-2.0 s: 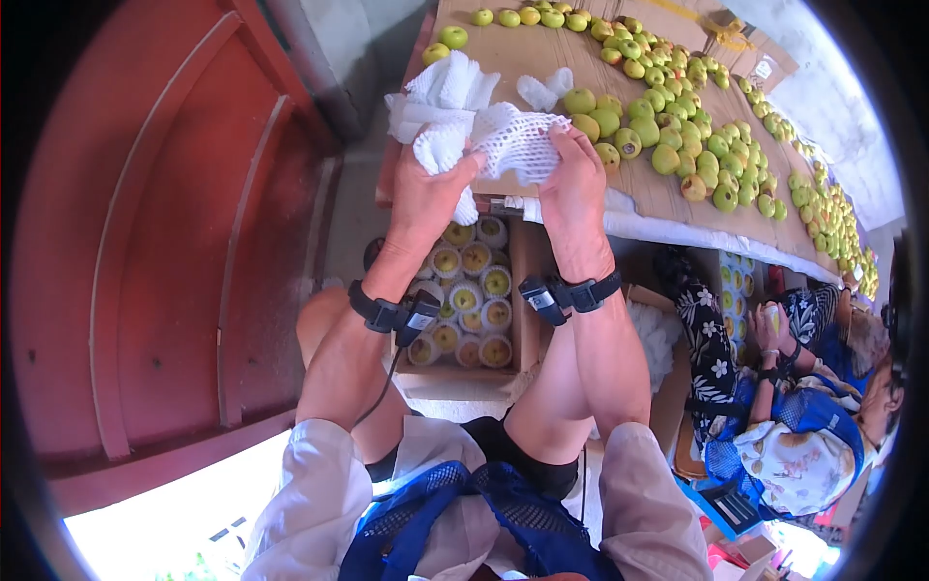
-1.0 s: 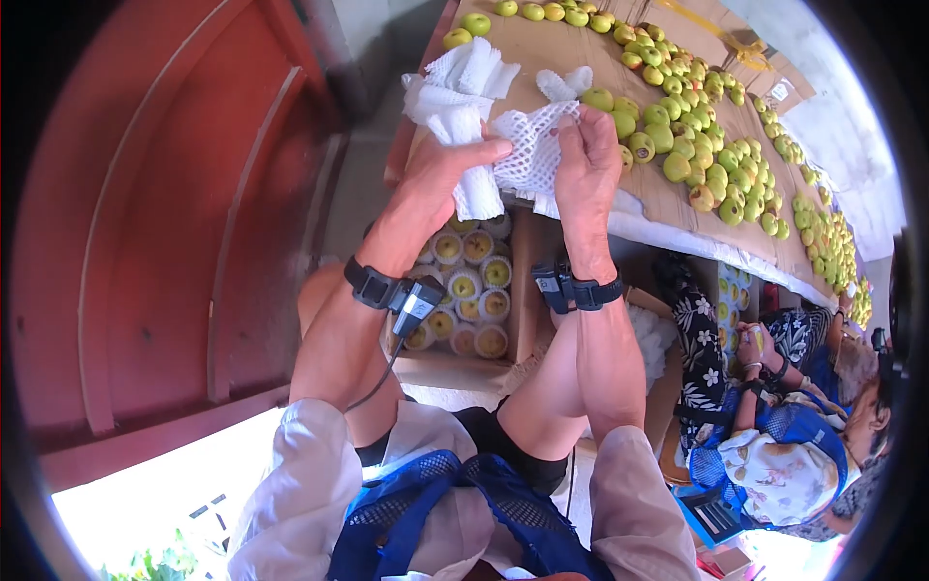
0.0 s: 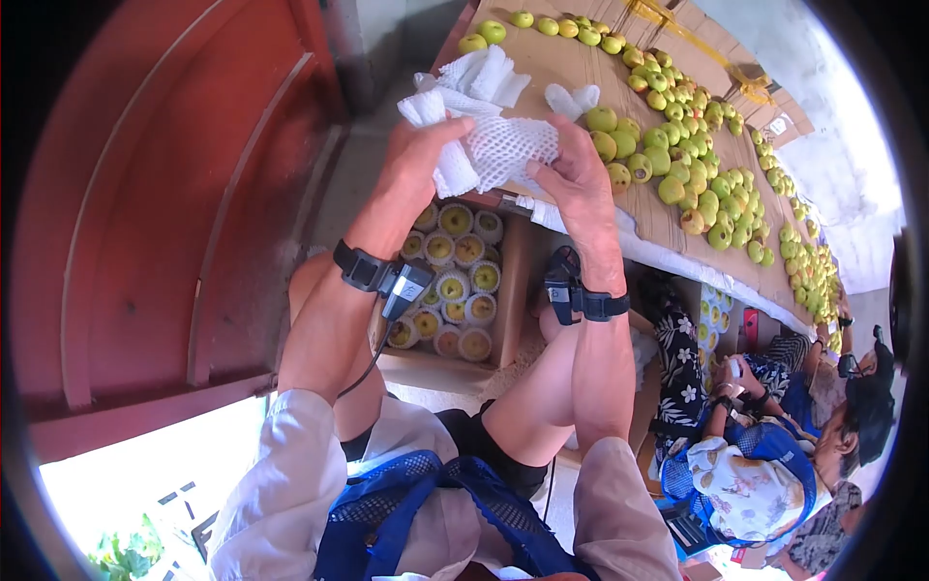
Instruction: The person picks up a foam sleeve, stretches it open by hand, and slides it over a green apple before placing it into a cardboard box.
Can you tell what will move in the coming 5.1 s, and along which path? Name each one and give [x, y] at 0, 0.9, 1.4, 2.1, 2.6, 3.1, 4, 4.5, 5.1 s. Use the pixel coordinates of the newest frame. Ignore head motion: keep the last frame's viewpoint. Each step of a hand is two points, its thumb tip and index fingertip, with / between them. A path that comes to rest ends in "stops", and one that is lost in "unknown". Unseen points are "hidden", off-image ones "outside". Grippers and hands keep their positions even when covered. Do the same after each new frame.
bundle of white foam sleeves: [438, 141] [457, 138] [463, 140] [483, 140] [479, 138] [459, 137] [467, 142] [473, 153] [475, 159]
white foam net sleeve: [511, 148] [525, 138] [528, 148] [532, 136] [526, 146] [500, 154] [512, 152] [546, 157] [542, 156]
left hand: [470, 118]/[468, 109] [492, 126]/[482, 101] [501, 139]/[492, 118] [513, 140]/[505, 117] [512, 142]/[507, 133] [486, 127]/[481, 110] [499, 130]/[494, 123] [498, 126]/[507, 117] [493, 135]/[501, 127]
right hand: [529, 167]/[546, 123] [571, 145]/[562, 139] [547, 136]/[554, 139] [531, 139]/[552, 132] [525, 147]/[539, 131] [520, 170]/[512, 144] [523, 164]/[507, 157] [553, 167]/[541, 151] [558, 166]/[532, 145]

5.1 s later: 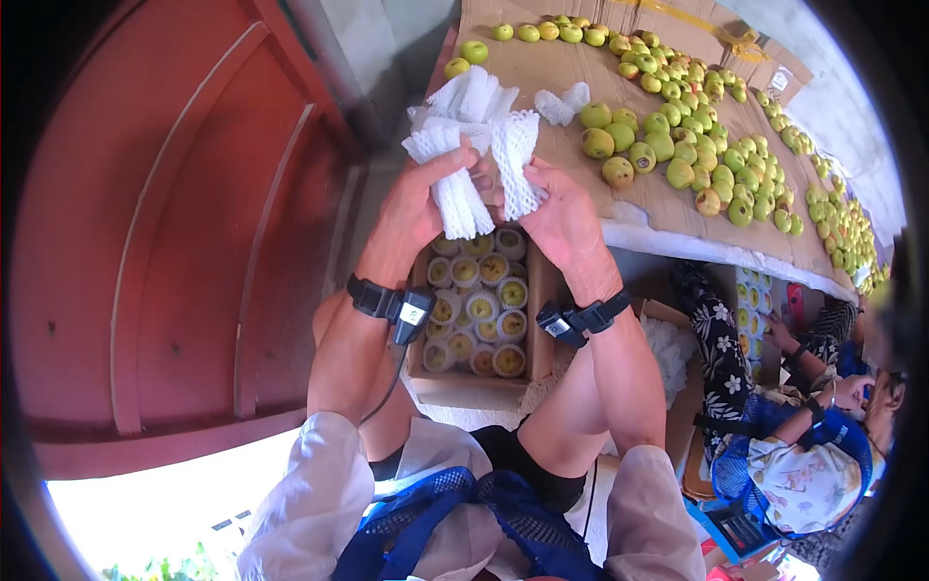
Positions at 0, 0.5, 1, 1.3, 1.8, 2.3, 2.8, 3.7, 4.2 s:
bundle of white foam sleeves: [450, 180] [463, 179] [472, 180] [470, 170] [490, 170] [497, 160] [484, 188] [522, 287] [517, 332]
white foam net sleeve: [514, 163] [507, 164] [503, 187] hidden hidden hidden hidden hidden hidden
left hand: [460, 154]/[471, 144] [472, 153]/[504, 137] [477, 151]/[509, 137] [486, 149]/[477, 114] [509, 161]/[496, 129] [523, 147]/[499, 125] [511, 170]/[498, 169] [531, 205]/[535, 226] [521, 314]/[549, 313]
right hand: [530, 170]/[504, 155] [528, 164]/[505, 151] [516, 167]/[489, 164] [484, 186]/[491, 155] [495, 210]/[499, 165] [497, 215]/[491, 182] [469, 238]/[468, 233] [560, 274]/[558, 265] [544, 307]/[547, 295]

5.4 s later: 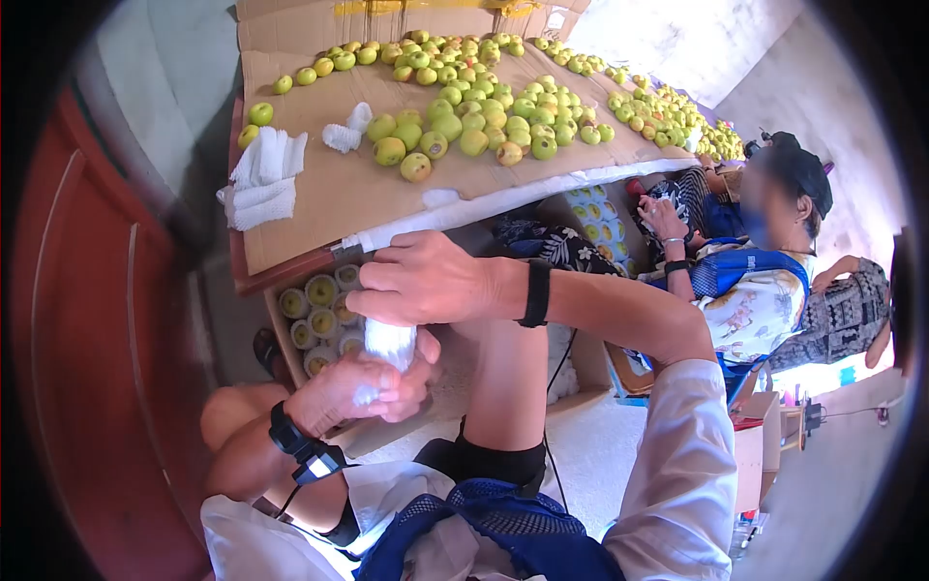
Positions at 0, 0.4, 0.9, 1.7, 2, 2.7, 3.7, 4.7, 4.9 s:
bundle of white foam sleeves: [389, 338] [383, 354] [399, 332] [432, 383] [445, 393] [405, 400] [400, 431] [382, 417] [360, 348]
left hand: [390, 378]/[430, 356] [389, 409]/[456, 381] [421, 376]/[426, 355] [402, 333]/[416, 309] [422, 337]/[422, 311] [407, 353]/[390, 305] [414, 391]/[404, 376] [359, 451]/[363, 413] [338, 396]/[331, 372]
right hand: [386, 309]/[374, 299] [375, 322]/[344, 314] [412, 305]/[413, 295] [394, 398]/[436, 412] [401, 389]/[440, 432] [390, 389]/[384, 425] [388, 456]/[377, 447] [406, 442]/[390, 408] [371, 391]/[365, 369]

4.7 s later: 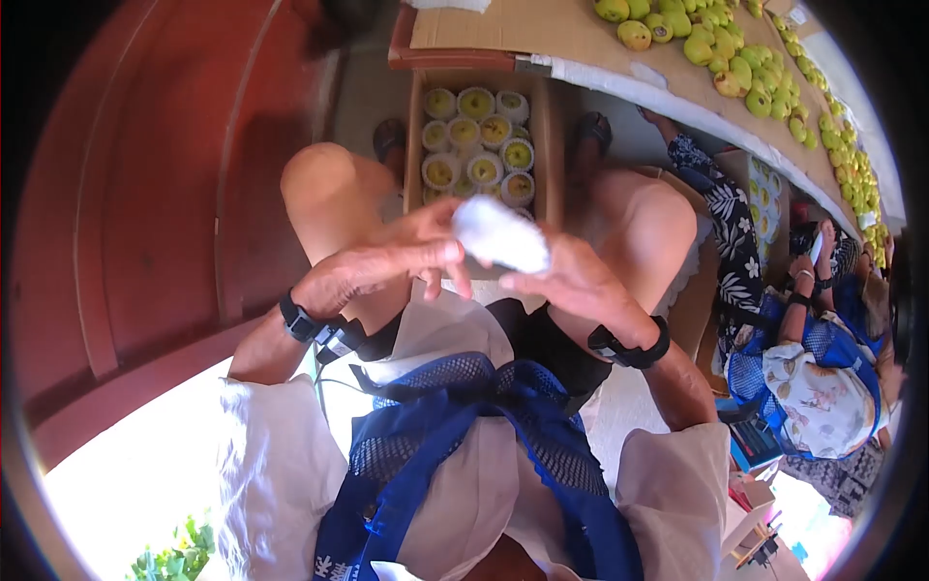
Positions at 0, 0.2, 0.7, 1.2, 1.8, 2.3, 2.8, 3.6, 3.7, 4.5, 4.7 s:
bundle of white foam sleeves: [501, 235] [531, 138] [503, 69] [455, 20] [465, 1] outside outside stops
left hand: [464, 251]/[482, 220] [472, 181]/[472, 157] [472, 102]/[498, 45] [434, 22]/[445, 2] [446, 2]/outside outside outside outside outside [458, 10]/outside [451, 5]/outside
right hand: [507, 277]/[510, 233] [515, 194]/[510, 175] [497, 112]/[515, 65] [541, 43]/[566, 29] [569, 52]/[578, 41] [571, 54]/[580, 41] [674, 59]/[665, 47] unknown

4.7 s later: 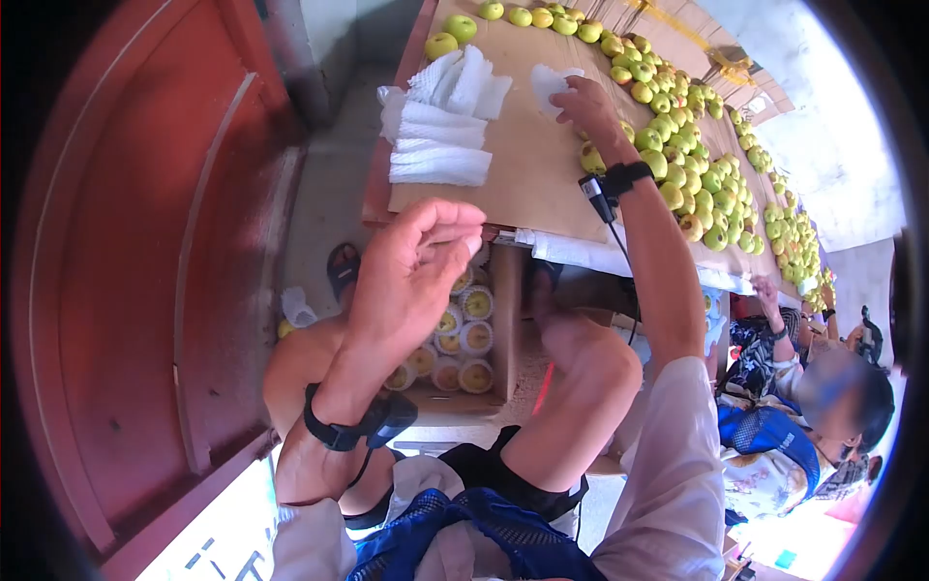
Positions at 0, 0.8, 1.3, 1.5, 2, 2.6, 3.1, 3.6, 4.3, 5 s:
crumpled white foam net sleeve: [553, 87] [538, 202] [544, 211] [533, 222] [523, 233] [533, 245] [539, 253] [523, 256] [491, 231] [496, 201]
left hand: [469, 244]/[479, 222] [515, 223]/[522, 171] [509, 216]/[516, 189] [493, 208]/[501, 188] [482, 226]/[504, 192] [500, 265]/[529, 242] [519, 285]/[553, 279] [486, 246]/[502, 227] [447, 219]/[453, 210] [449, 211]/[436, 196]
right hand: [553, 95]/[555, 92] [540, 223]/[530, 219] [578, 222]/[559, 214] [575, 226]/[556, 224] [551, 225]/[529, 228] [558, 225]/[538, 243] [548, 219]/[531, 243] [553, 252]/[534, 255] [556, 229]/[524, 230] [498, 257]/[514, 236]

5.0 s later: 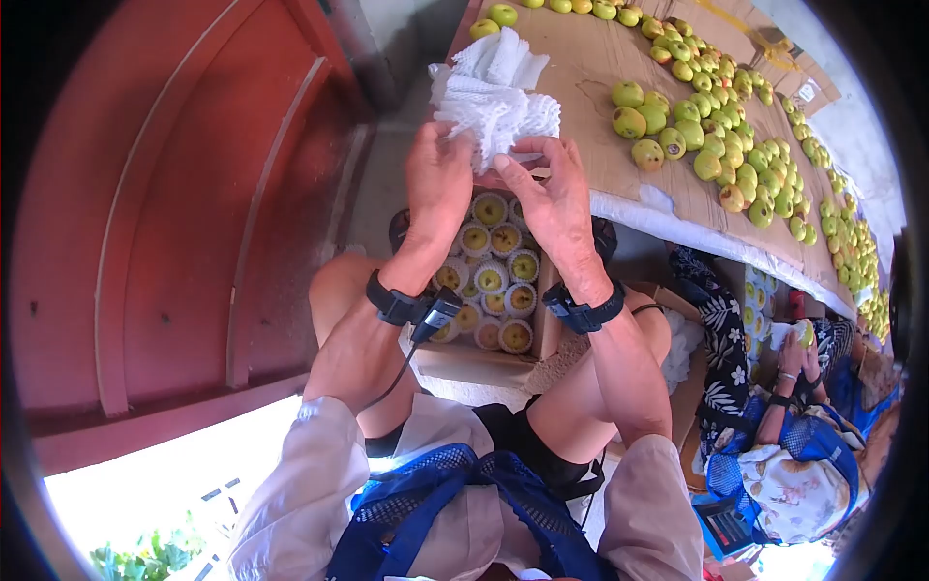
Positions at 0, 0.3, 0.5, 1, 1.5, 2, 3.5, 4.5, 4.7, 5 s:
crumpled white foam net sleeve: [505, 128] [509, 132] [510, 130] [519, 133] [510, 133] [497, 155] [477, 138] [487, 155] stops
left hand: [467, 136]/[459, 129] [478, 139]/[472, 134] [466, 129]/[467, 132] [481, 127]/[490, 124] [476, 134]/[487, 129] [472, 132]/[490, 130] [476, 124]/[477, 107] [464, 124]/[484, 119] [481, 124]/[501, 116] [489, 146]/[492, 122]
right hand: [500, 163]/[519, 153] [520, 159]/[532, 152] [541, 154]/[542, 154] [549, 158]/[542, 164] [541, 164]/[534, 168] [529, 170]/[525, 178] [538, 156]/[522, 165] [509, 183]/[523, 171] [512, 185]/[523, 173] [512, 196]/[515, 175]

